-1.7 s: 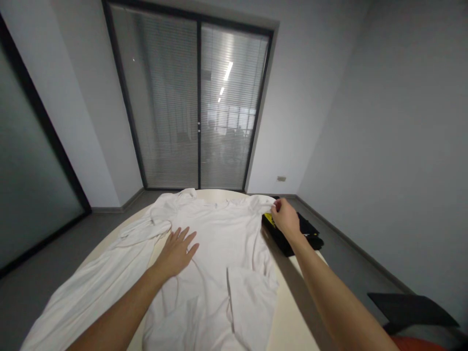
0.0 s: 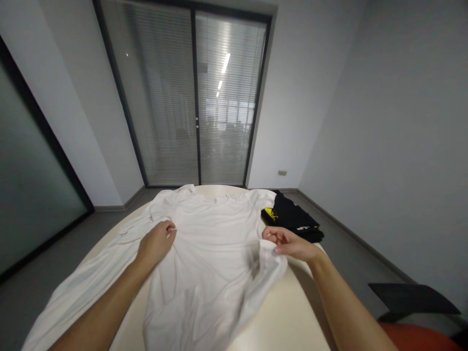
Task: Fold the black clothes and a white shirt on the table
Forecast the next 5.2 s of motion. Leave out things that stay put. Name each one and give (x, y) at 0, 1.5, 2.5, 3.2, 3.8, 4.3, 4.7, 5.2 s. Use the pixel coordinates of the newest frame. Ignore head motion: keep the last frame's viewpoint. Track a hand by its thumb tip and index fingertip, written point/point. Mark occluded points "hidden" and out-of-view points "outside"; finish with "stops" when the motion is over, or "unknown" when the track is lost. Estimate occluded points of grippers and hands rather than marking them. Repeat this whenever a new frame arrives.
white T-shirt: (214, 253) (219, 240) (218, 239) (218, 238) (220, 260) (221, 259) stops
left hand: (174, 230)/(175, 231) (175, 222)/(171, 223) (164, 226)/(163, 218) (163, 217)/(159, 213) (134, 271)/(163, 254) (203, 289)/(208, 279) outside outside/(243, 331)
right hand: (275, 253)/(268, 243) (278, 214)/(276, 214) (279, 214)/(277, 213) (281, 211)/(281, 209) (310, 248)/(288, 247) (273, 256)/(283, 263) (283, 252)/(284, 255) (277, 250)/(276, 247)

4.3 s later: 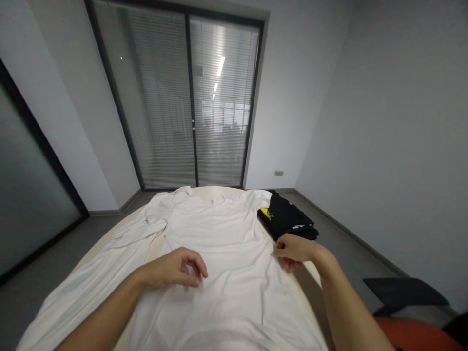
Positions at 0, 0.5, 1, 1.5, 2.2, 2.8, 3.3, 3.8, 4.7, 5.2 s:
left hand: (199, 290)/(204, 280) outside outside/(239, 330) outside outside/(266, 339) (189, 245)/(193, 237) (189, 245)/(193, 235) (184, 241)/(182, 230) (160, 221)/(155, 217) (151, 209)/(147, 207)
right hand: (269, 255)/(279, 261) (279, 250)/(279, 253) (273, 248)/(272, 246) (274, 245)/(274, 245) (227, 223)/(232, 223) (191, 326)/(191, 315) unknown

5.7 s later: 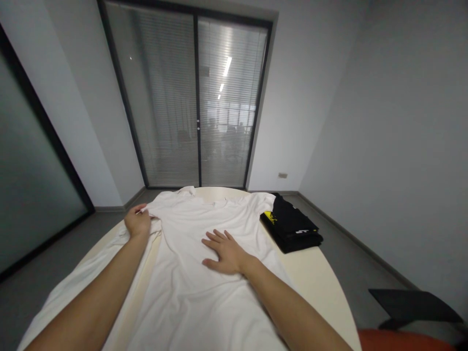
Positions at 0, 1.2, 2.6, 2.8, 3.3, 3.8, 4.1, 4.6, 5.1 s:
left hand: (147, 211)/(145, 206) (199, 242)/(199, 230) unknown
right hand: (203, 266)/(202, 242) outside (267, 203)/(275, 205) (268, 204)/(275, 204) (258, 199)/(252, 197) (244, 206)/(239, 201) (238, 210)/(237, 209) (235, 216)/(242, 211) (240, 205)/(239, 201)

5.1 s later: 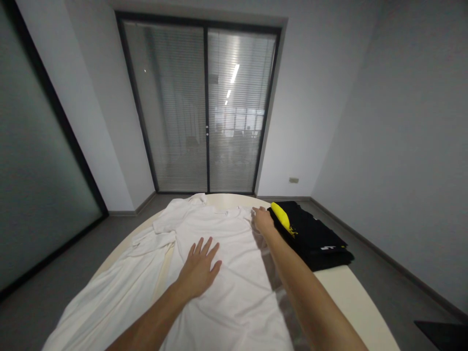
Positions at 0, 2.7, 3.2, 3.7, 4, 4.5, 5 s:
right hand: (255, 216)/(254, 211) (240, 232)/(243, 226) stops

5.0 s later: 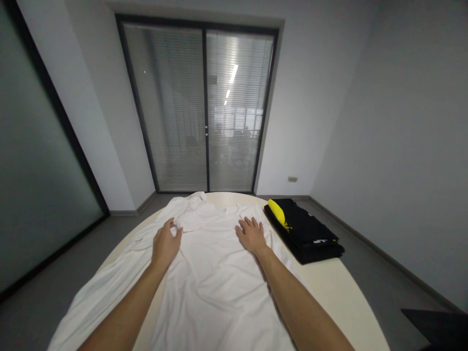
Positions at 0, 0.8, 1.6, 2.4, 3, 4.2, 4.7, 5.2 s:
white T-shirt: (227, 267) (224, 265) (224, 265) (224, 267) (227, 267) (228, 266) (236, 265) (238, 262)
left hand: (179, 229)/(174, 219) (178, 230)/(175, 221) (178, 229)/(180, 224) (179, 227)/(176, 224) (184, 227)/(183, 223) (191, 239)/(190, 236) (214, 260)/(215, 251) (214, 258)/(213, 258)
right hand: (238, 227)/(239, 222) (203, 218)/(204, 221) (200, 217)/(202, 213) (185, 249)/(188, 232) (190, 252)/(196, 231) (196, 215)/(198, 210) (206, 216)/(212, 211) (209, 208)/(210, 208)

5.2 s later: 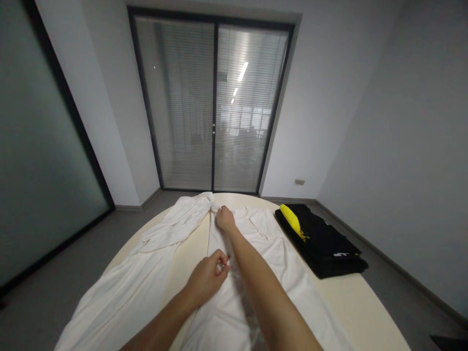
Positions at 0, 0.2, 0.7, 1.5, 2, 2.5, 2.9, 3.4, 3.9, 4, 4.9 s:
white T-shirt: (251, 272) (251, 270) (251, 268) (250, 275) (248, 274) (250, 287) (253, 290) (254, 290) (257, 292) (258, 292) (262, 289)
left hand: (227, 268)/(226, 268) (227, 268)/(225, 268) (227, 268)/(226, 268) (229, 265)/(230, 249) (216, 264)/(213, 251) (218, 283)/(216, 252) (222, 285)/(226, 273) (215, 271)/(221, 260) (215, 269)/(220, 262) (215, 269)/(221, 262) (231, 274)/(232, 278)
right hand: (219, 211)/(219, 211) (217, 207)/(221, 206) (221, 206)/(225, 198) (226, 227)/(233, 219) (230, 220)/(234, 213) (232, 275)/(237, 250) (233, 287)/(226, 266) (211, 349)/(200, 325) outside outside outside

